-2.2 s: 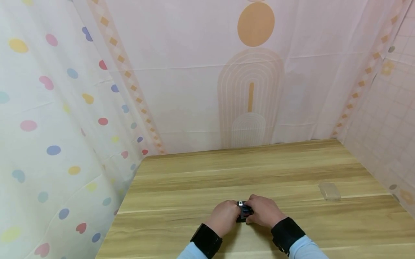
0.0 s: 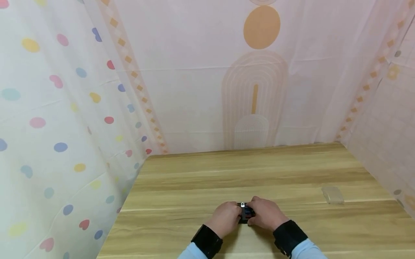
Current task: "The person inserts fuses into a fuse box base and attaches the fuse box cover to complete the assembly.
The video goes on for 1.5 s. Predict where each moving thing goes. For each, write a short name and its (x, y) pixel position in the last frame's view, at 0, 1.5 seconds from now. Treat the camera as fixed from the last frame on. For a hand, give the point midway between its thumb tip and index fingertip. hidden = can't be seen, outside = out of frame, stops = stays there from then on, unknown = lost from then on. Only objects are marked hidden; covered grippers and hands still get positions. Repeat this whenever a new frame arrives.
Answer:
left hand: (229, 216) (219, 213)
right hand: (238, 215) (278, 188)

